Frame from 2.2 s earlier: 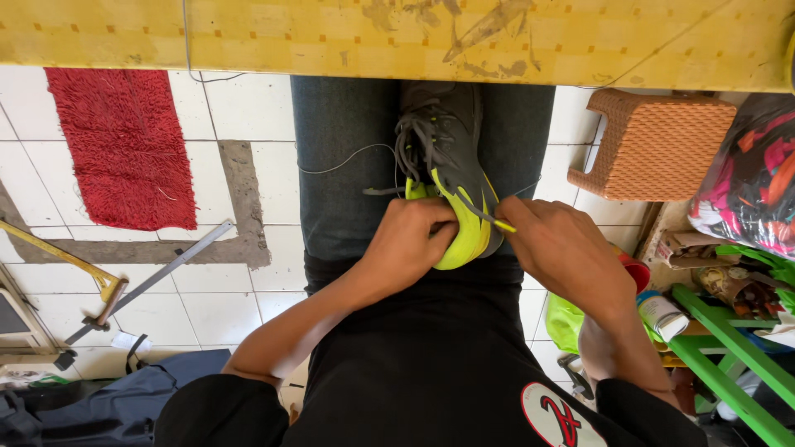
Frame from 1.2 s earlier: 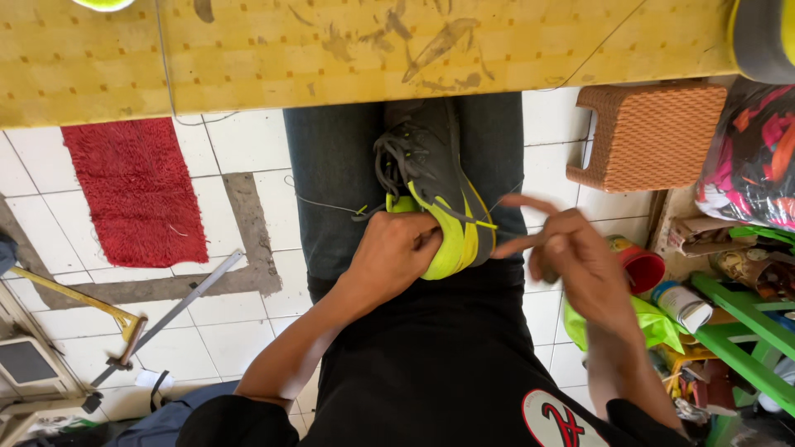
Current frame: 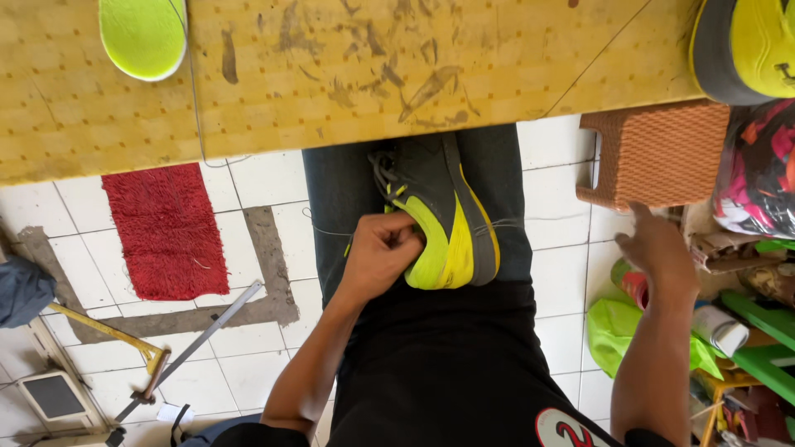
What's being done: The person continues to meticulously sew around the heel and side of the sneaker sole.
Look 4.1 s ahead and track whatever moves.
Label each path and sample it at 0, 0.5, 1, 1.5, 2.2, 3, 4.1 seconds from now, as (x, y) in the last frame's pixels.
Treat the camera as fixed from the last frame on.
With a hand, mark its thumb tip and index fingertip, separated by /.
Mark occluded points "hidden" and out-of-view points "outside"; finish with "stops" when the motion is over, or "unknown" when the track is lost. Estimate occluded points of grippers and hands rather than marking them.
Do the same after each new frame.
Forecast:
stitching awl: hidden hidden hidden hidden (495, 266) (532, 232) (515, 271)
grey sewing thread: (507, 223) (376, 244) (348, 219) (349, 230) (350, 225) (491, 213) (486, 206)
left hand: (411, 241)/(392, 250) (331, 259)/(353, 235) (416, 252)/(422, 244) (410, 237)/(417, 256) (437, 249)/(449, 258) (323, 228)/(292, 195) (445, 272)/(436, 271)
right hand: (621, 236)/(633, 201) (445, 280)/(484, 253) (451, 276)/(456, 239) (458, 273)/(478, 259) (462, 273)/(481, 255) (554, 184)/(567, 184) (490, 261)/(471, 253)

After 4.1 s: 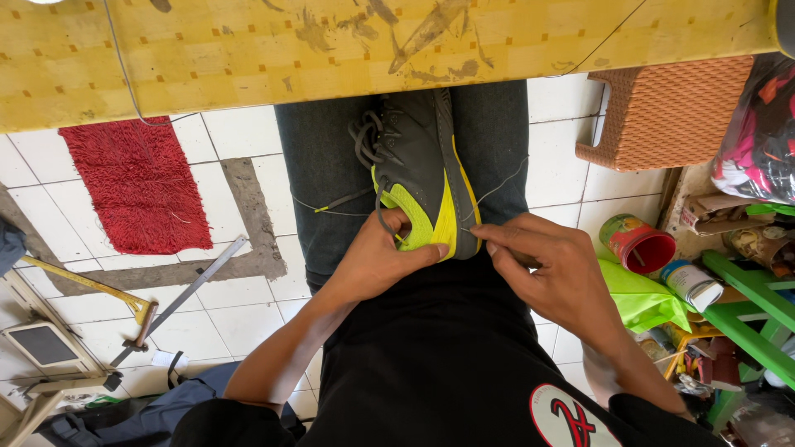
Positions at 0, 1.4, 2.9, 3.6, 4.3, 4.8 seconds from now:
grey and neon yellow sneaker: (425, 178) (420, 177) (437, 177) (441, 180) (446, 180) (448, 181)
stitching awl: (519, 253) (478, 238) (508, 215) hidden hidden hidden
grey sewing thread: (499, 185) (499, 185) (308, 223) (320, 213) (325, 218) (326, 211)
left hand: (439, 247)/(429, 245) (445, 245)/(439, 242) (412, 241)/(419, 239) (457, 217)/(445, 236) (456, 221)/(454, 245) (447, 220)/(460, 240)
right hand: (492, 241)/(471, 231) (464, 230)/(472, 235) (507, 214)/(510, 214) (513, 215)/(504, 216) (526, 216)/(512, 218) (520, 210)/(544, 227)

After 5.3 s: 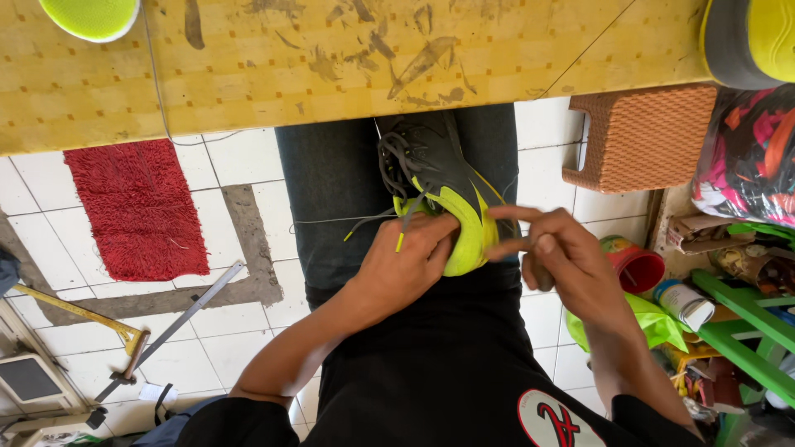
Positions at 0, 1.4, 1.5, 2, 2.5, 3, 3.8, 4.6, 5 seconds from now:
grey and neon yellow sneaker: (446, 194) (445, 197) (445, 196) (438, 195) (430, 195) (435, 197) (433, 195) (438, 191) (437, 189)
grey sewing thread: (342, 220) (529, 223) (524, 223) (334, 181) (329, 181) (336, 211) (335, 210) (501, 203) (501, 203)
left hand: (447, 229)/(452, 241) (423, 230)/(419, 247) (420, 230)/(418, 246) (405, 229)/(416, 249) (376, 231)/(378, 246) (439, 230)/(432, 254) (437, 240)/(415, 262) (467, 266)/(461, 252) (467, 266)/(462, 250)
right hand: (541, 233)/(529, 253) (580, 212)/(561, 227) (603, 210)/(601, 222) (467, 252)/(498, 240) (467, 254)/(464, 242) (472, 258)/(488, 241) (470, 261)/(483, 240) (519, 237)/(501, 219) (505, 251)/(484, 240)

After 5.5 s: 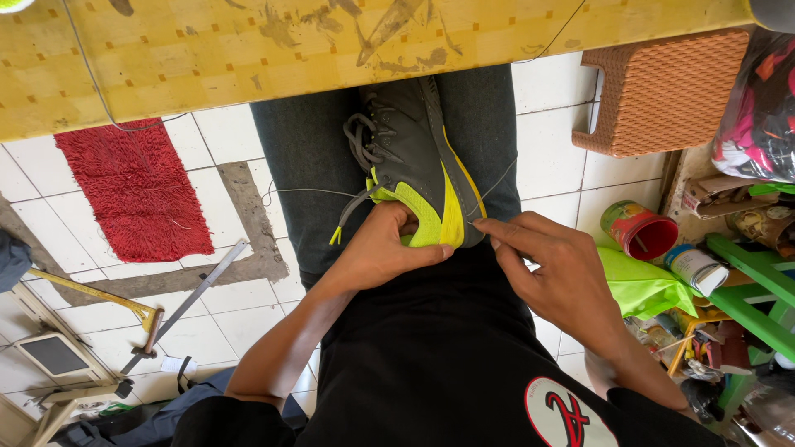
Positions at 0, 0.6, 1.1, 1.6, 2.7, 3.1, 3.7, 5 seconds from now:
stitching awl: (519, 250) (500, 235) (478, 231) hidden hidden hidden (561, 222) hidden
grey sewing thread: (499, 180) (499, 180) (499, 180) (309, 193) (310, 188) (509, 209) (496, 206) (307, 188)
left hand: (457, 250)/(451, 235) (454, 242)/(445, 233) (457, 235)/(439, 241) (407, 251)/(408, 249) (434, 228)/(440, 224) (433, 218)/(428, 230) (423, 214)/(408, 226) (421, 195)/(403, 224)
right hand: (499, 235)/(475, 225) (481, 223)/(477, 230) (463, 220)/(464, 222) (493, 214)/(494, 223) (495, 219)/(509, 236) (548, 218)/(532, 230) (513, 223)/(507, 220) (462, 250)/(489, 148)

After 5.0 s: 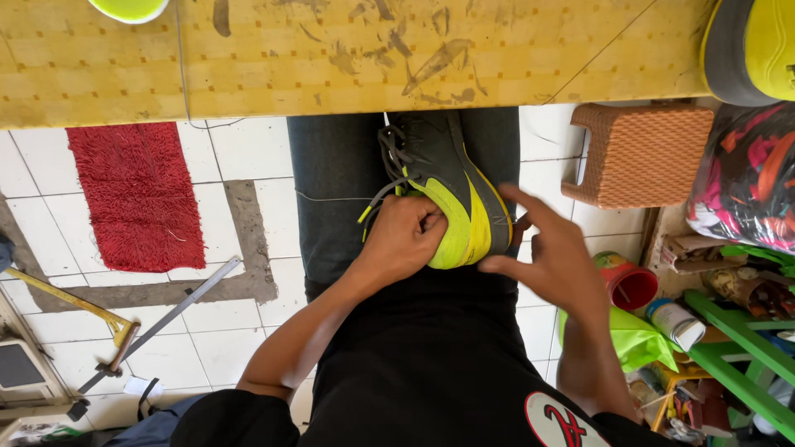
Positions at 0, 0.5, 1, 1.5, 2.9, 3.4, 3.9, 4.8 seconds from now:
grey and neon yellow sneaker: (452, 194) (446, 192) (453, 191) (449, 192) (435, 193) stops
stitching awl: hidden hidden hidden hidden (527, 229) (520, 264) (520, 264) (491, 248)
grey sewing thread: (340, 199) (375, 207) (355, 195) (349, 196) (503, 194) stops
left hand: (441, 214)/(423, 238) (338, 211)/(325, 251) (456, 226)/(436, 238) (446, 219)/(434, 244) (460, 274)/(446, 258) (464, 265)/(450, 255) (464, 261)/(445, 257) (461, 245)/(443, 246)
right hand: (474, 266)/(503, 180) (466, 252)/(500, 267) (479, 250)/(507, 235) (476, 252)/(502, 246) (539, 198)/(528, 176) (495, 251)/(482, 241) (498, 249)/(482, 242) (474, 238)/(473, 238)

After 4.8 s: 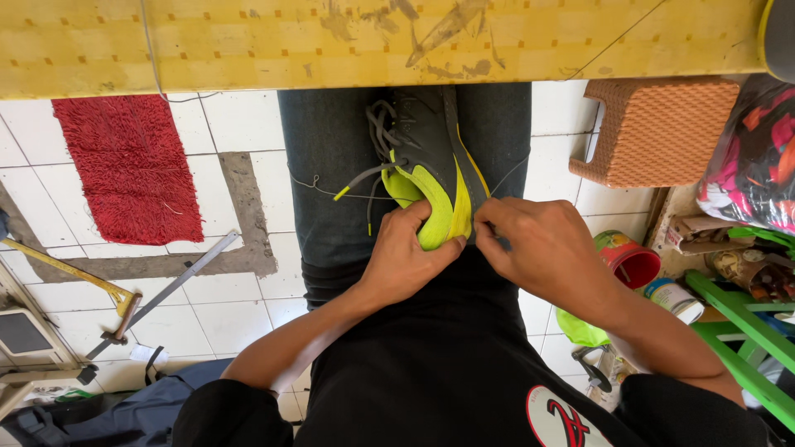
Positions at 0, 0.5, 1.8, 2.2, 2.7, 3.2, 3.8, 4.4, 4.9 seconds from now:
grey and neon yellow sneaker: (435, 171) (447, 175) (468, 185) (456, 187) (465, 196) (460, 192) (457, 192) (449, 185) (449, 183)
stitching awl: (497, 236) (513, 216) hidden hidden (617, 287) (655, 223) hidden hidden hidden
grey sewing thread: (509, 173) (414, 238) (327, 210) (300, 201) (574, 222) (562, 199) (545, 212) (501, 215) (355, 183)
left hand: (465, 233)/(445, 234) (406, 239)/(406, 245) (473, 222)/(460, 245) (455, 227)/(445, 249) (447, 221)/(436, 236) (437, 226)/(422, 243) (439, 215)/(418, 238) (416, 211)/(421, 233) (399, 235)/(426, 228)
right hand: (480, 224)/(478, 225) (513, 220)/(514, 212) (603, 206)/(581, 207) (537, 206)/(605, 218) (644, 244)/(630, 267) (595, 229)/(586, 209) (569, 216)/(580, 223) (488, 252)/(506, 190) (487, 245)/(482, 232)

